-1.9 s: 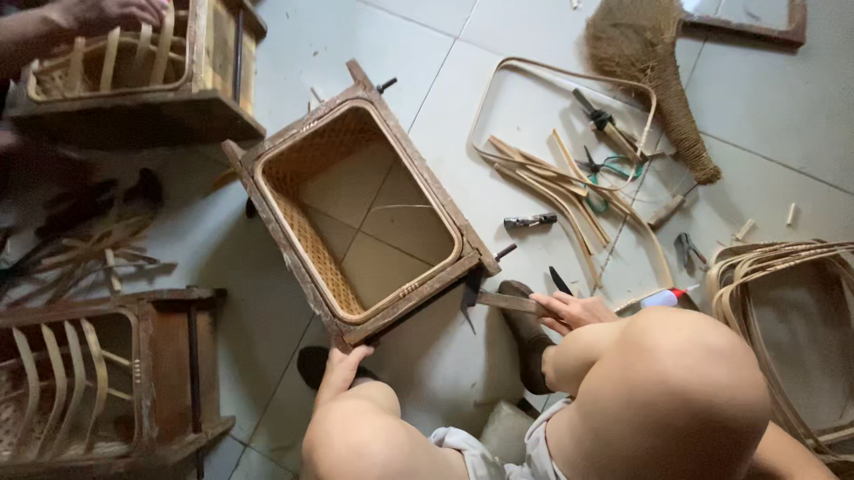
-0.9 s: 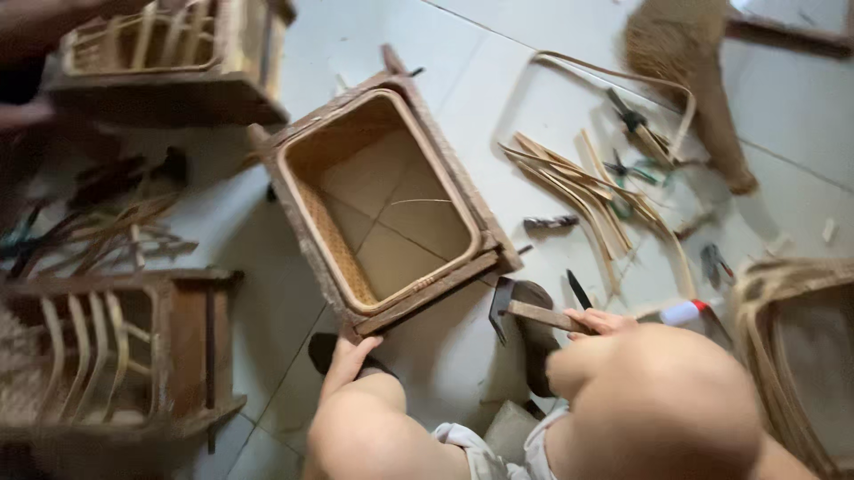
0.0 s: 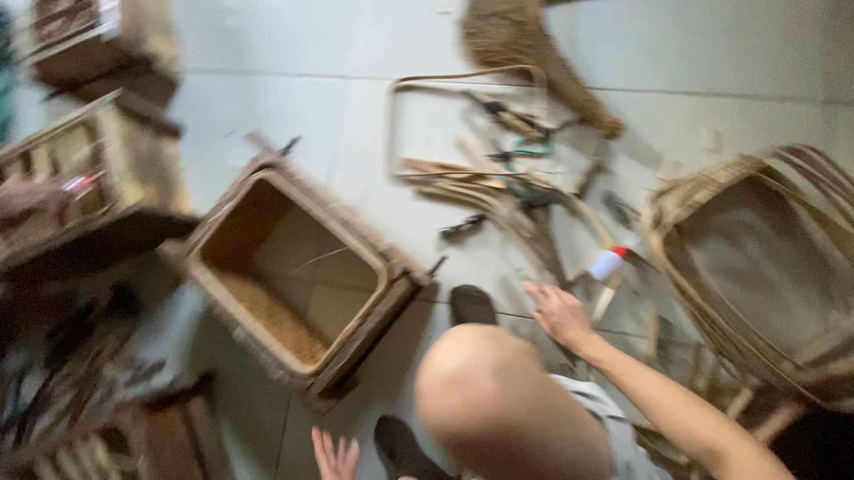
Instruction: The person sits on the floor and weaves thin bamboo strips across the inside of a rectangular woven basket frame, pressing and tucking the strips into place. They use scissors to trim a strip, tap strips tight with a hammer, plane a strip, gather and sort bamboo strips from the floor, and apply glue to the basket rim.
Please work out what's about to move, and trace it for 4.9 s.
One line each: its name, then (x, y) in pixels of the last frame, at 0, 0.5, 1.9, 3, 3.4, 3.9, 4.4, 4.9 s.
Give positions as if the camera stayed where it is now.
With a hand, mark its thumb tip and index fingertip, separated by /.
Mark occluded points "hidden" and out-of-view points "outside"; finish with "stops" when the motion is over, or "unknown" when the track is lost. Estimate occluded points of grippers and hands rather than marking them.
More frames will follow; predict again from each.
wooden mold frame holding a woven basket: (294, 273) (329, 229) (349, 232) (348, 247) (350, 257) (347, 263) (350, 272) (334, 273)
wooden-handled hammer: (544, 271) (507, 221) stops
black-bladed knife with wooden handle: (509, 200) (510, 153) (282, 253) (270, 159) (251, 167) (251, 177) (270, 179) (473, 166)
left hand: (352, 427)/(309, 413) (352, 350)/(322, 338) (356, 330)/(350, 322) (331, 313)/(287, 308) (333, 329)/(294, 319) (333, 335)/(293, 325) (330, 338)/(289, 328) (433, 338)/(417, 313)
right hand: (532, 312)/(526, 281) (507, 216)/(485, 193) (255, 266)/(258, 267) (243, 187)/(243, 186) (243, 195)/(244, 191) (243, 205)/(244, 201) (246, 197)/(246, 194) (447, 176)/(443, 176)

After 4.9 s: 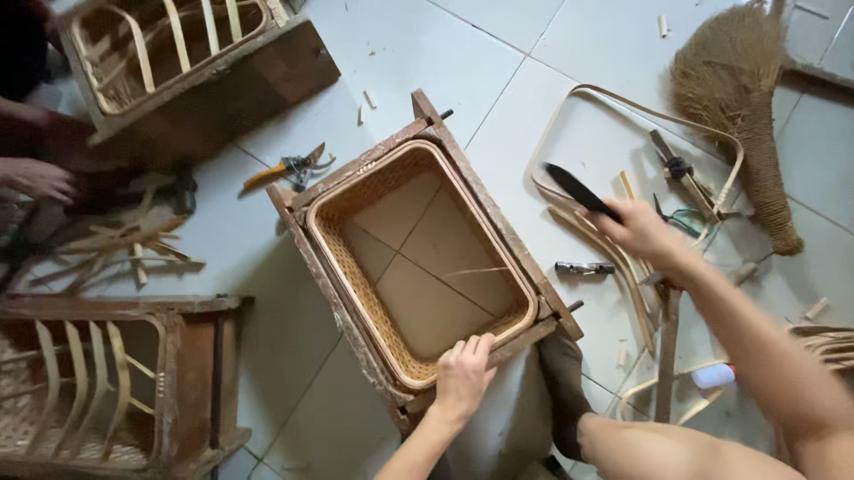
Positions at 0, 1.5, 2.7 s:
wooden mold frame holding a woven basket: (420, 260) (313, 149) (321, 162)
black-bladed knife with wooden handle: (617, 217) (474, 270) (476, 283)
left hand: (495, 370)/(492, 339) (266, 58)/(253, 55) (265, 39)/(249, 41)
right hand: (588, 218)/(580, 213) (456, 243)/(444, 250) (454, 253)/(442, 273)

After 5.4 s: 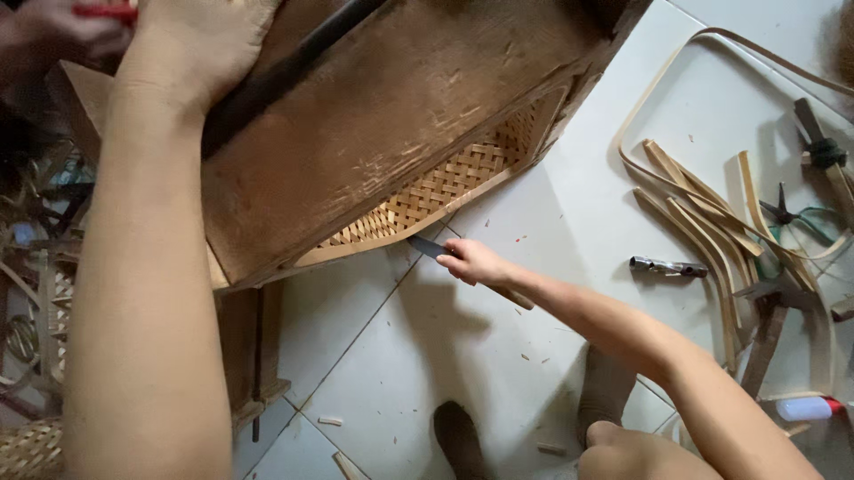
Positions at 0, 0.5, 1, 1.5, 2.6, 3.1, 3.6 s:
black-bladed knife with wooden handle: (470, 271) (482, 282) (530, 253) (533, 249) (553, 238) stops
right hand: (429, 256)/(438, 259) (446, 264)/(446, 265) (510, 228)/(519, 196) (517, 205)/(506, 210) (524, 200)/(511, 206) (519, 195)/(528, 198) (520, 198)/(527, 201)

